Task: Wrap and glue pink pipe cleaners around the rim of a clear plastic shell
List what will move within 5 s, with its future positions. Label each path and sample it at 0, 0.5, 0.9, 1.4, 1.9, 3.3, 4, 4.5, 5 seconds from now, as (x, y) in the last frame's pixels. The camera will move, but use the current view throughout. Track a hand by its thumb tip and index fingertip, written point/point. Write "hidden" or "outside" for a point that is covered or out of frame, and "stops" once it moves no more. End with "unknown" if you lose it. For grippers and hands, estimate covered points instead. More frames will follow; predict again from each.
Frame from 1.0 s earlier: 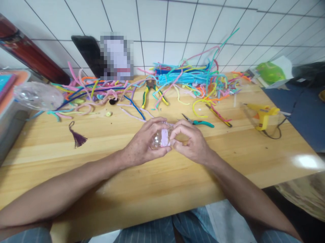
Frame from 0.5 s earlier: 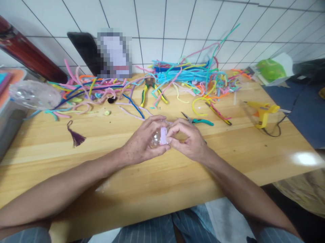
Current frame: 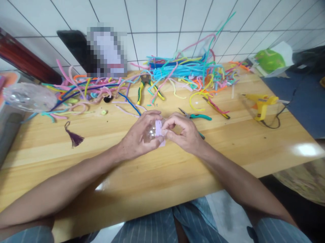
left hand: (162, 138)/(165, 121) (165, 141)/(165, 120) (163, 133)/(164, 120) (159, 127)/(157, 118) (158, 125)/(157, 118) (160, 136)/(158, 119) (162, 144)/(160, 119) (160, 140)/(159, 118) (158, 132)/(160, 118)
right hand: (163, 131)/(165, 133) (164, 131)/(165, 132) (162, 130)/(164, 132) (167, 135)/(161, 123) (163, 137)/(159, 123) (163, 135)/(158, 130) (162, 135)/(156, 126) stops

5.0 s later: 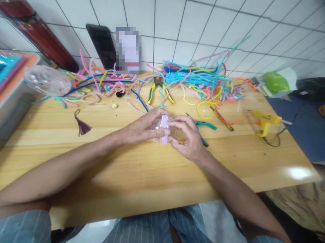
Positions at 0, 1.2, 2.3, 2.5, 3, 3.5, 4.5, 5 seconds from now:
yellow hot glue gun: (266, 119) (266, 119) (266, 119) (266, 119) (266, 119) (268, 120) (205, 127) (201, 131)
left hand: (168, 132)/(170, 120) (168, 140)/(173, 121) (166, 131)/(172, 123) (166, 131)/(172, 122) (165, 131)/(170, 124) (164, 134)/(172, 126) (167, 136)/(176, 123) (170, 138)/(179, 124)
right hand: (171, 136)/(166, 125) (171, 135)/(165, 126) (174, 133)/(165, 128) (174, 133)/(167, 128) (223, 115)/(222, 112) (257, 120)/(265, 124) (199, 137)/(199, 139) (196, 139)/(197, 141)

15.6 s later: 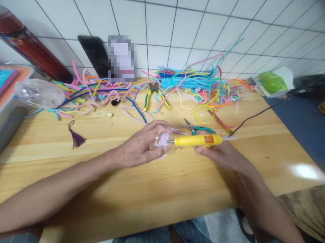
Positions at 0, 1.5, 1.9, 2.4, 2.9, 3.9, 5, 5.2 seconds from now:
yellow hot glue gun: (198, 140) (261, 119) stops
teal-handled needle-nose pliers: (193, 128) (193, 128) (193, 128) (196, 130) (192, 143) (185, 150) stops
left hand: (167, 150)/(177, 135) (162, 145)/(171, 136) (163, 144)/(170, 136) (163, 145)/(170, 137) (163, 146)/(173, 135) stops
right hand: (193, 148)/(195, 148) (250, 121)/(252, 122) (236, 129)/(242, 126) (198, 137)/(195, 127) (195, 145)/(190, 139) (190, 149)/(183, 145) stops

